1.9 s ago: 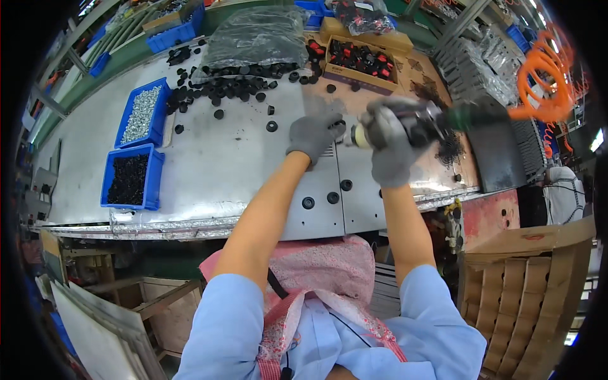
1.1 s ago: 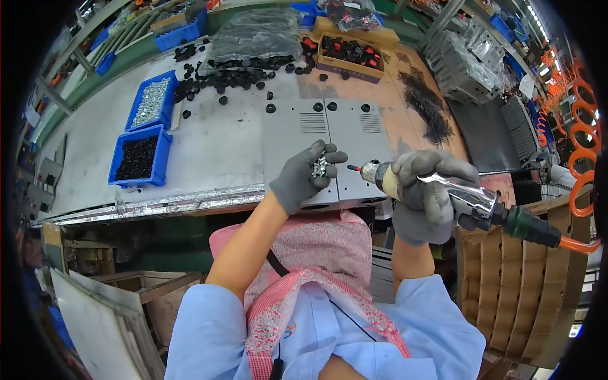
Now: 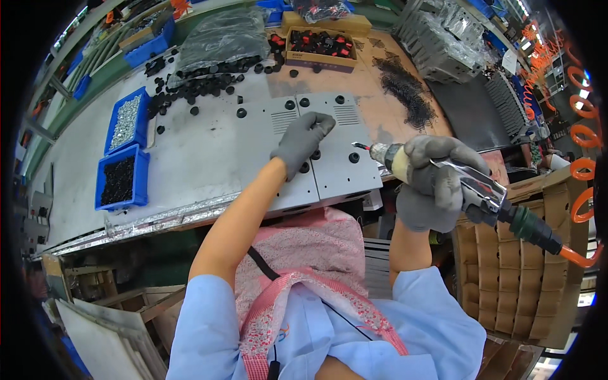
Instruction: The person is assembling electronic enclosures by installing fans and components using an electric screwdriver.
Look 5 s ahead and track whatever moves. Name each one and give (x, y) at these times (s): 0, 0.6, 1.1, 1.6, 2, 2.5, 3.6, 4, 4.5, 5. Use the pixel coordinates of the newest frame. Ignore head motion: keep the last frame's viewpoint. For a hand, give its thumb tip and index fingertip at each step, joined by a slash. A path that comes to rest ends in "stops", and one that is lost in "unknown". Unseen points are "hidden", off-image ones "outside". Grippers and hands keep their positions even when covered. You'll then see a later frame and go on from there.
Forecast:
pneumatic screwdriver: (465, 187) (423, 97) (381, 60) (426, 116) (462, 201) (445, 220) (449, 219) (480, 215) (442, 183) (437, 168)
handful of silver screws: hidden hidden hidden hidden (331, 133) (326, 199) (322, 202) hidden hidden hidden
left hand: (332, 121)/(329, 121) (346, 106)/(342, 104) (350, 105)/(345, 103) (353, 102)/(348, 97) (319, 111)/(338, 115) (328, 175)/(342, 178) (335, 177)/(344, 177) (362, 163)/(357, 154) (376, 184)/(376, 176) (377, 184)/(373, 178)
right hand: (447, 183)/(458, 149) (393, 80)/(399, 72) (358, 58)/(365, 58) (396, 102)/(401, 91) (445, 200)/(451, 169) (425, 220)/(432, 187) (430, 223)/(442, 185) (465, 206)/(474, 179) (416, 165)/(429, 154) (408, 154)/(416, 148)

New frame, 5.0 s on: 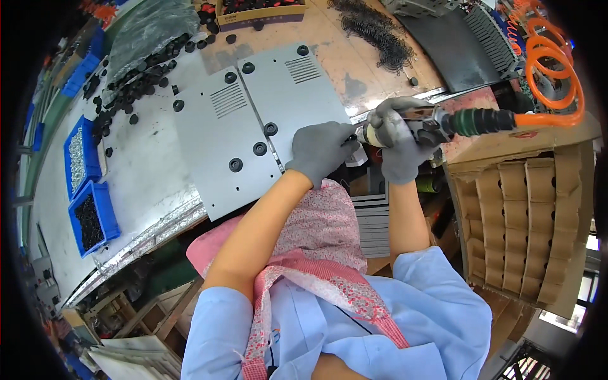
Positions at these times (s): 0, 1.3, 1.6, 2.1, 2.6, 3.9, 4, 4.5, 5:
pneumatic screwdriver: (427, 125) (440, 266) (438, 273) (456, 261) (433, 219) (423, 235) (426, 249) (419, 257) (411, 266)
handful of silver screws: hidden hidden hidden hidden hidden (255, 161) (262, 172) (272, 200) (267, 204)
round black rubber foot: (271, 128) (271, 128) (271, 128) (268, 130) (292, 154) (290, 167) stops
left hand: (355, 145)/(348, 138) (274, 173)/(302, 190) (273, 166)/(306, 187) (270, 145)/(260, 128) (292, 159)/(287, 149) (236, 138)/(269, 131) (228, 141)/(271, 135) (270, 172)/(291, 168) (266, 172)/(286, 177)
right hand: (386, 110)/(396, 101) (406, 264)/(422, 224) (402, 279)/(417, 233) (431, 259)/(457, 218) (397, 212)/(408, 168) (398, 237)/(404, 191) (403, 251)/(411, 210) (393, 254)/(403, 214) (376, 267)/(384, 227)

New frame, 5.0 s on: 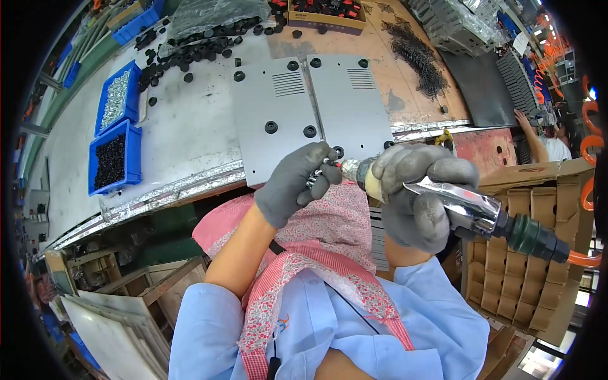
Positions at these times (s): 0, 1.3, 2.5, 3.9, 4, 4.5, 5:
pneumatic screwdriver: (458, 204) (458, 200) (437, 172) (441, 207) (442, 207) (433, 225) (438, 208)
round black rubber foot: (310, 131) (310, 131) (356, 139) stops
left hand: (323, 146)/(333, 159) (316, 137)/(308, 128) (307, 141)/(307, 133) (306, 152)/(335, 161) (305, 149)/(329, 165) (300, 143)/(330, 167) (278, 132)/(266, 118)
right hand: (431, 208)/(441, 171) (436, 198)/(447, 161) (402, 168)/(405, 130) (413, 212)/(425, 167) (409, 212)/(419, 167) (405, 237)/(415, 190) (421, 213)/(430, 168)

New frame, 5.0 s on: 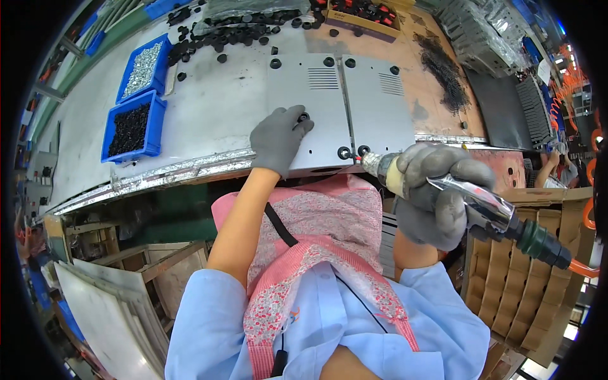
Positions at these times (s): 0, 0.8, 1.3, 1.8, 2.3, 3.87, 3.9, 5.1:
pneumatic screwdriver: (467, 204) (344, 136) (329, 129) (380, 169) (430, 173) (420, 217) (421, 216) (405, 217)
round black rubber foot: (303, 118) hidden hidden hidden hidden (368, 151) stops
left hand: (309, 123)/(298, 108) (289, 167)/(285, 151) (289, 166)/(285, 154) (305, 136)/(319, 128) (342, 143)/(362, 160) (317, 120)/(332, 119) (317, 120)/(332, 120) (329, 127)/(337, 142)
right hand: (452, 208)/(464, 168) (294, 145)/(303, 119) (274, 144)/(275, 125) (329, 160)/(345, 145) (402, 161)/(412, 137) (413, 209)/(429, 202) (414, 208)/(432, 200) (394, 210)/(414, 198)

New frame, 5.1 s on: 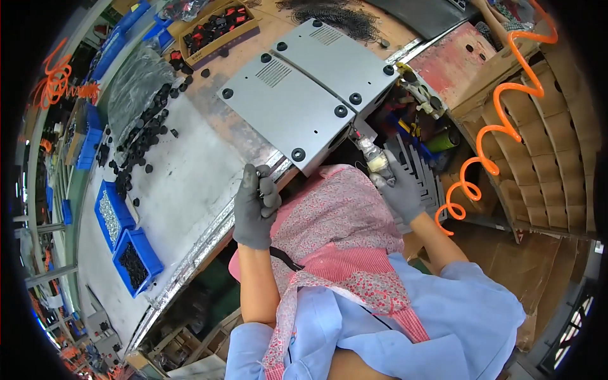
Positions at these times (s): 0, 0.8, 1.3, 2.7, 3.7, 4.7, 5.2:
pneumatic screwdriver: (388, 176) (350, 217) (351, 217) (400, 170) (401, 168) (361, 225) (359, 218)
handful of silver screws: hidden hidden hidden (235, 183) (245, 186) (290, 192) (310, 194)
left hand: (245, 167)/(263, 171) (263, 167)/(286, 175) (269, 166)/(287, 170) (223, 168)/(230, 155) (233, 170)/(242, 159) (292, 179)/(311, 177) (295, 168)/(318, 168)
right hand: (372, 178)/(386, 151) (340, 226)/(337, 184) (342, 227)/(339, 185) (386, 173)/(399, 148) (389, 178)/(401, 144) (355, 236)/(355, 202) (351, 227)/(355, 197)

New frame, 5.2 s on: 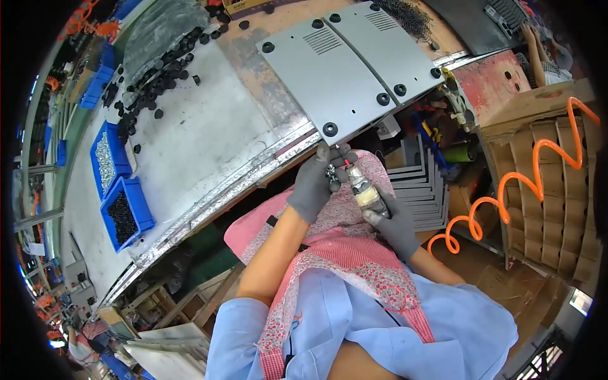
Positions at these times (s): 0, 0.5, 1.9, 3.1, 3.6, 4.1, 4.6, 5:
pneumatic screwdriver: (377, 209) (374, 204) (457, 66) (455, 81) stops
handful of silver screws: (332, 174) (331, 169) (254, 168) hidden hidden hidden hidden hidden
grey vented metal enclosure panel: (323, 82) (323, 82) (323, 82) (319, 81) (308, 92) (189, 78) (205, 101) (201, 97)
grey vented metal enclosure panel: (386, 49) (386, 49) (386, 49) (384, 49) (389, 47) (338, 38) (336, 50) (336, 50)
left hand: (324, 143)/(345, 149) (324, 140)/(344, 145) (232, 150)/(253, 140) (334, 160)/(338, 154) (299, 148)/(297, 138) (239, 132)/(224, 130) (224, 80)/(208, 86) (225, 77)/(209, 81)
right hand: (365, 216)/(374, 186) (361, 211)/(370, 185) (446, 77)/(441, 66) (416, 88)/(419, 92) (424, 85)/(406, 86) (342, 96)/(340, 92) (480, 107)/(483, 92) unknown

